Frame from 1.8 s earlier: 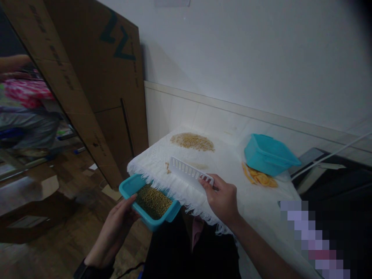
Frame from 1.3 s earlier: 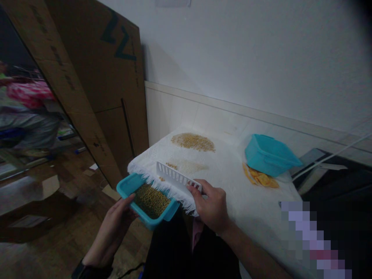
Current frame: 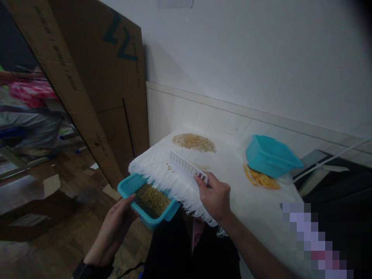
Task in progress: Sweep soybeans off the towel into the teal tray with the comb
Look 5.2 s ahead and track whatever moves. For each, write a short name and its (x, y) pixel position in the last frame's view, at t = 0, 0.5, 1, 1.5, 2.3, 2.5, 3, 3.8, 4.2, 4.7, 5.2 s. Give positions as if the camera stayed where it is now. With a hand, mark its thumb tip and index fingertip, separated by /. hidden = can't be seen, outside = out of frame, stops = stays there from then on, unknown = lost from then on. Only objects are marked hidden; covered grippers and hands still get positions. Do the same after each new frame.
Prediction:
white slotted plastic comb: (186, 170) (183, 171) (176, 176) (193, 169) (187, 172) (183, 171) (177, 175) (183, 169) (182, 172) (171, 180) (180, 163)
right hand: (198, 175)/(195, 176) (193, 175)/(191, 176) (191, 179)/(188, 182) (204, 174)/(201, 175) (199, 176)/(196, 178) (194, 175)/(191, 176) (190, 179)/(187, 180) (194, 175)/(192, 176) (193, 178)/(191, 179) (185, 183)/(182, 185) (188, 169)/(186, 170)

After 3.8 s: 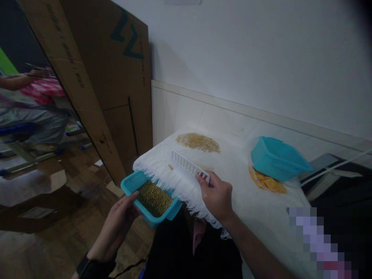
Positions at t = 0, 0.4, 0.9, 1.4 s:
white slotted plastic comb: (188, 169) (187, 172) (176, 179) (185, 162)
right hand: (199, 175)/(197, 176) (198, 178)/(196, 179) (191, 183)/(187, 185) (193, 169)/(191, 170)

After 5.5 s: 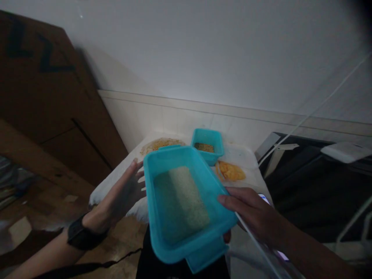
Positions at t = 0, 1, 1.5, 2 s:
white slotted plastic comb: (262, 250) (191, 171) (175, 169) (163, 183)
teal tray of rice: (186, 204) hidden hidden (147, 247)
right hand: (218, 199)/(222, 224) (198, 175)/(207, 171) (186, 177)/(181, 175) (172, 187)/(168, 185)

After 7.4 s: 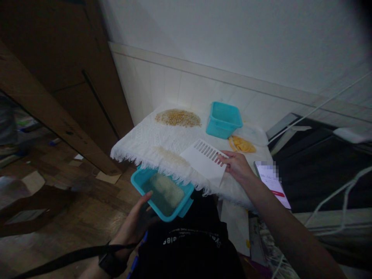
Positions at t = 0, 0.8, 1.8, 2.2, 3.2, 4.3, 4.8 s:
white slotted plastic comb: (205, 160) (203, 153) (191, 166) (199, 150) (183, 170) (181, 168) (187, 152)
teal tray of rice: (163, 191) (161, 192) (158, 190) (158, 191) (156, 190) (153, 188) (151, 187)
small patch of white rice: (170, 156) (167, 154) (164, 158) (164, 154) (161, 154) stops
left hand: (155, 193)/(157, 188) (151, 192)/(157, 190) (150, 193)/(154, 191) (149, 193)/(153, 192) (145, 192)/(150, 189) (142, 190)/(148, 189) (140, 188)/(145, 188)
right hand: (214, 157)/(215, 153) (213, 147)/(214, 145) (198, 158)/(200, 156) (207, 146)/(210, 143) (191, 160)/(192, 158) (189, 160)/(190, 156) (193, 146)/(195, 144)

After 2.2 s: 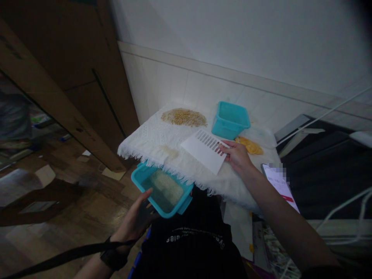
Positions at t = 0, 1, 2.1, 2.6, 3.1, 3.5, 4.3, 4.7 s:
white slotted plastic comb: (205, 150) (188, 170) (186, 168) (192, 152) (186, 157) (190, 144) (179, 161) (183, 140)
teal tray of rice: (163, 189) (161, 189) (158, 186) (156, 185) (155, 184) (154, 184) stops
small patch of white rice: (169, 153) (167, 153) (164, 150) (164, 151) (161, 154) hidden hidden hidden
left hand: (154, 190)/(158, 190) (150, 190)/(154, 187) (147, 187)/(153, 187) (145, 186)/(150, 186) (146, 185)/(151, 185) (144, 185)/(150, 185) (143, 185)/(147, 184) (141, 184)/(146, 183)
right hand: (213, 146)/(216, 143) (197, 160)/(198, 158) (195, 160)/(196, 156) (199, 146)/(201, 144) (193, 151)/(195, 148) (197, 139)/(200, 138) (187, 153)/(188, 149) (190, 136)/(192, 133)

